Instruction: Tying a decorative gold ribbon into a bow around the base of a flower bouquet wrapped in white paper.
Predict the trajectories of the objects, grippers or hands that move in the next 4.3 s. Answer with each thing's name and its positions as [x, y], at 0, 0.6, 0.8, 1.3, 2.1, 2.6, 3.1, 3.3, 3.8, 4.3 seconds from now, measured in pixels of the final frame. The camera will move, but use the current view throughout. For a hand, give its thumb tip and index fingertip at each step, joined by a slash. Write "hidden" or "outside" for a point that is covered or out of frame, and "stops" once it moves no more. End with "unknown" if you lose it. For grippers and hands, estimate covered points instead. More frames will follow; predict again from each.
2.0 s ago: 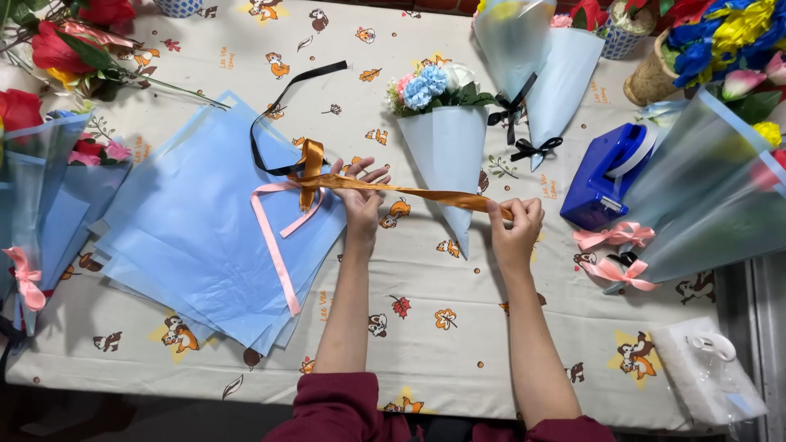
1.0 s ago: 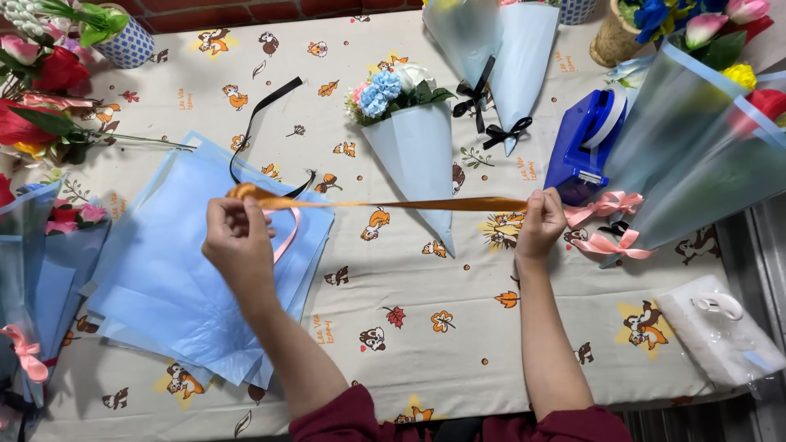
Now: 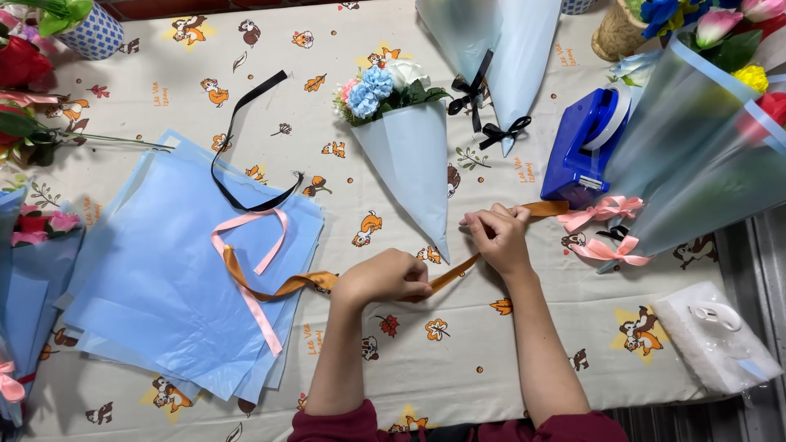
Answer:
gold satin ribbon: [437, 284] [434, 293] [433, 287] [418, 251] [420, 250] [422, 244] [427, 231] [426, 229] [420, 233] [427, 225]
left hand: [425, 291]/[416, 294] [418, 297]/[414, 303] [429, 277]/[427, 284] [421, 240]/[427, 240] [407, 249]/[408, 246] [376, 261]/[376, 259] [363, 256]/[360, 256] [355, 238]/[356, 247] [345, 242]/[339, 241] [369, 195]/[377, 188]
right hand: [464, 213]/[465, 230] [434, 247]/[447, 248] [435, 242]/[444, 245] [440, 241]/[442, 245] [473, 226]/[479, 225] [486, 208]/[491, 213] [501, 198]/[505, 203] [503, 196]/[507, 201] [490, 205]/[499, 213] [491, 204]/[490, 176]

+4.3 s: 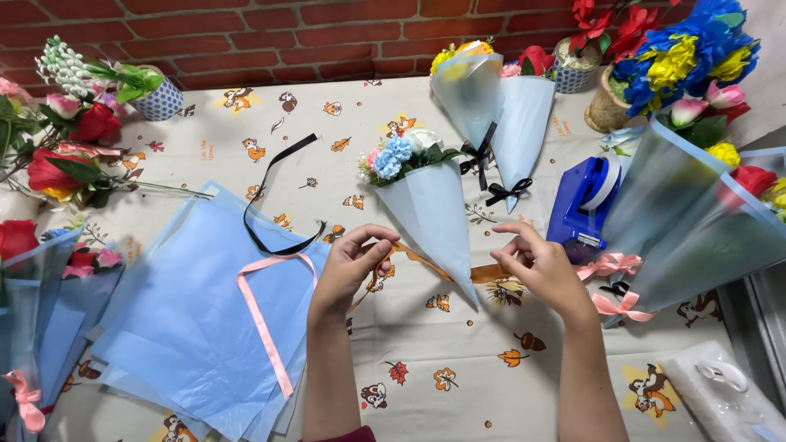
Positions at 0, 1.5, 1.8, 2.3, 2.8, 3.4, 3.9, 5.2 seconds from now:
gold satin ribbon: [440, 271] [471, 249] [468, 246] [469, 242] [415, 249] [400, 221] [400, 228] [448, 226]
left hand: [389, 242]/[396, 237] [375, 230]/[381, 219] [400, 244]/[397, 222] [368, 258]/[365, 236] [394, 253]/[399, 245] [383, 212]/[397, 198] [387, 238]/[387, 206] [435, 232]/[439, 231]
right hand: [497, 255]/[495, 230] [558, 181]/[553, 176] [530, 191]/[525, 182] [543, 188]/[530, 203] [515, 205]/[511, 206] [420, 248]/[411, 246] [423, 241]/[420, 244] [450, 245]/[446, 246]

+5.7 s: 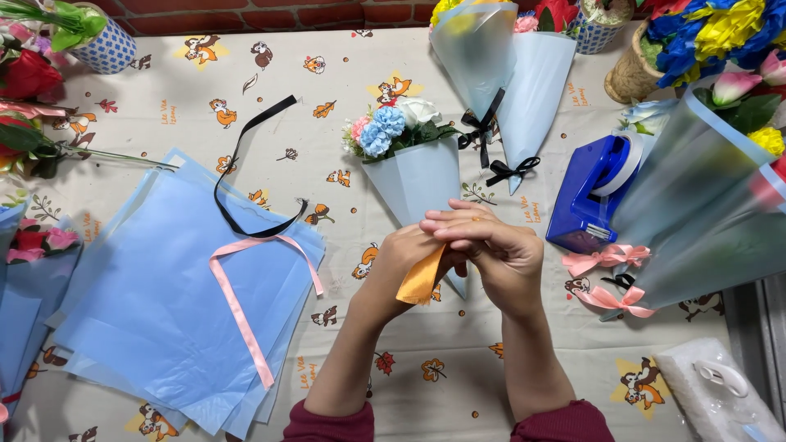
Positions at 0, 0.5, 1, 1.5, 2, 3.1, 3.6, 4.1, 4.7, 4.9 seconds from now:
gold satin ribbon: [424, 271] [432, 221] [443, 244] [443, 239] [444, 243] [440, 251] [438, 250] [433, 252] [431, 264] [430, 271]
blue, pink and white flower bouquet in pale paper cone: [416, 177] [416, 177] [416, 177] [416, 177] [419, 171] [412, 164] [413, 161] [414, 160] [408, 173] [408, 173]
left hand: [473, 255]/[466, 257] [398, 198]/[441, 202] [444, 230]/[457, 244] [438, 224]/[461, 229] [365, 212]/[369, 241] [377, 232]/[377, 257] [360, 236]/[362, 257] [348, 235]/[343, 257] [349, 227]/[343, 195] [322, 203]/[315, 188]
right hand: [452, 241]/[440, 239] [473, 246]/[453, 230] [447, 244]/[456, 183] [468, 218]/[442, 190] [539, 192]/[527, 191] [543, 186]/[536, 175] [571, 177]/[565, 168] [627, 170]/[614, 167] [512, 209]/[507, 195] [503, 215]/[498, 200]

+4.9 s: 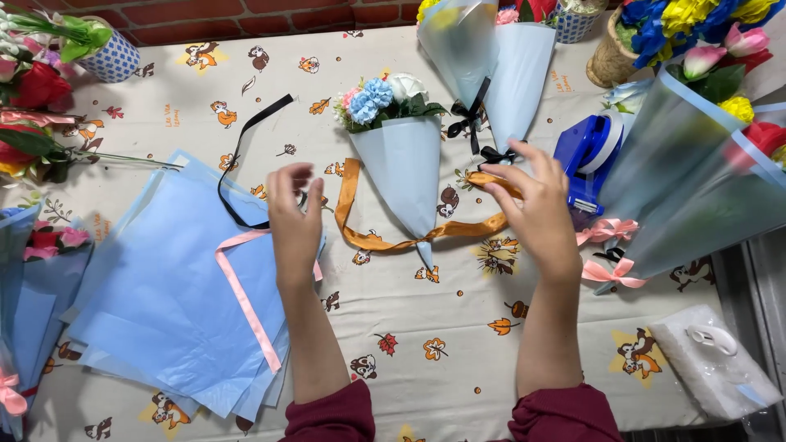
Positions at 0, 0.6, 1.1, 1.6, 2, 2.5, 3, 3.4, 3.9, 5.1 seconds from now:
gold satin ribbon: [424, 241] [435, 243] [444, 246] [440, 244] [447, 243] [452, 242] [457, 247] [455, 240] [432, 246] [445, 235]
blue, pink and white flower bouquet in pale paper cone: [399, 155] [408, 161] [414, 162] [408, 163] [411, 159] [413, 159] [404, 171] [400, 168] [387, 162] [394, 157]
left hand: [319, 180]/[312, 168] [432, 248]/[426, 249] [433, 251]/[429, 255] [429, 249]/[428, 250] [415, 242]/[420, 238] [406, 241]/[410, 230] [350, 203]/[343, 181] [342, 179]/[342, 175] [330, 178]/[325, 172] [435, 248]/[428, 250]
right hand: [488, 183]/[483, 170] [444, 238]/[446, 240] [460, 235]/[465, 239] [436, 254]/[459, 261] [453, 246]/[460, 236] [460, 241]/[461, 242] [459, 246]/[460, 252] [458, 242]/[456, 248] [440, 247]/[447, 243] [454, 219]/[460, 226]

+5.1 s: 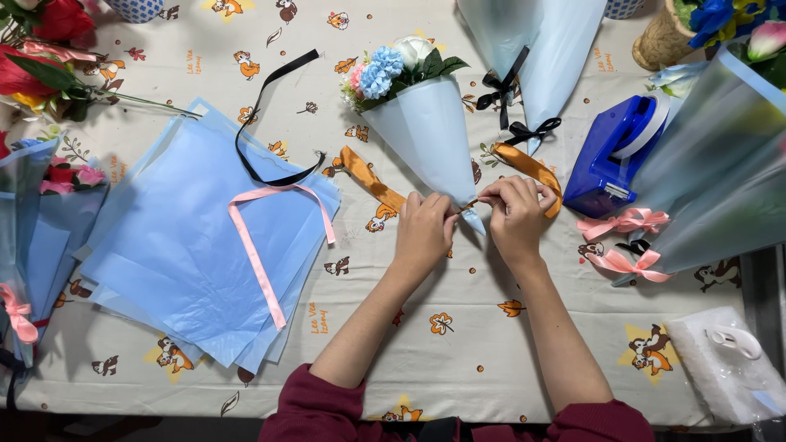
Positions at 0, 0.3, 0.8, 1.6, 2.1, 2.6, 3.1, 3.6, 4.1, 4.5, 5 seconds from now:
gold satin ribbon: [467, 206] [462, 206] [441, 209] [445, 205] [447, 206] [447, 206] [449, 201] [445, 207] [446, 208] [446, 209] [459, 205]
left hand: [455, 219]/[448, 220] [449, 216]/[441, 217] [432, 211]/[420, 202] [445, 227]/[436, 207] [427, 205]/[425, 213] [431, 225]/[449, 219] [419, 204]/[437, 195] [356, 227]/[368, 226] [332, 175]/[332, 164] [423, 220]/[419, 214] [455, 214]/[458, 200]
right hand: [479, 190]/[484, 198] [478, 190]/[480, 197] [474, 199]/[450, 204] [480, 200]/[452, 201] [479, 199]/[451, 200] [480, 199]/[453, 202] [480, 196]/[454, 200] [471, 200]/[450, 205] [474, 200]/[453, 205] [473, 202]/[452, 206] [474, 202]/[463, 211]

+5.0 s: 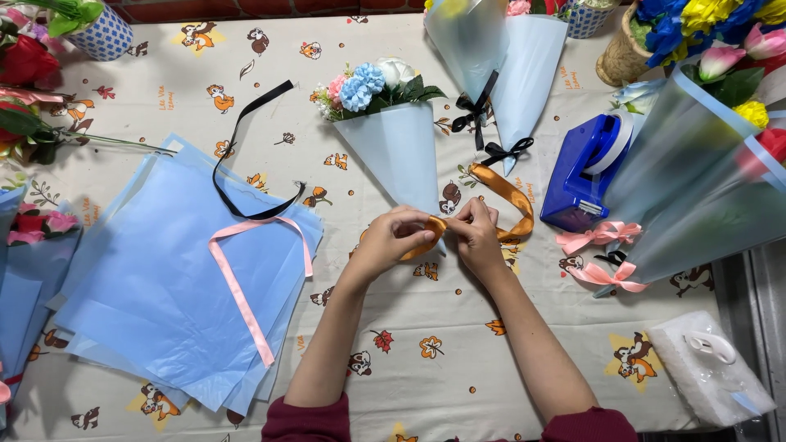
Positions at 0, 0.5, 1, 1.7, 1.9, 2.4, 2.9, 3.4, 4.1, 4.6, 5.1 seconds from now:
gold satin ribbon: [437, 226] [436, 215] [429, 219] [449, 217] [448, 219] [451, 224] [449, 221] [440, 207] [429, 220] [424, 216] [432, 217]
left hand: [433, 237]/[435, 222] [435, 213]/[440, 207] [424, 212]/[427, 207] [440, 220]/[446, 221] [444, 223]/[453, 226] [440, 223]/[449, 227] [443, 225]/[451, 228] [428, 215]/[434, 211] [418, 214]/[421, 207] [415, 215]/[416, 208] [413, 210]/[417, 203]
right hand: [452, 220]/[442, 231] [455, 222]/[437, 227] [447, 230]/[443, 207] [479, 197]/[470, 185] [465, 202]/[455, 190] [471, 217]/[466, 197] [474, 212]/[473, 212] [459, 211]/[450, 210] [427, 234]/[438, 216] [427, 223]/[432, 210] [437, 216]/[434, 214]

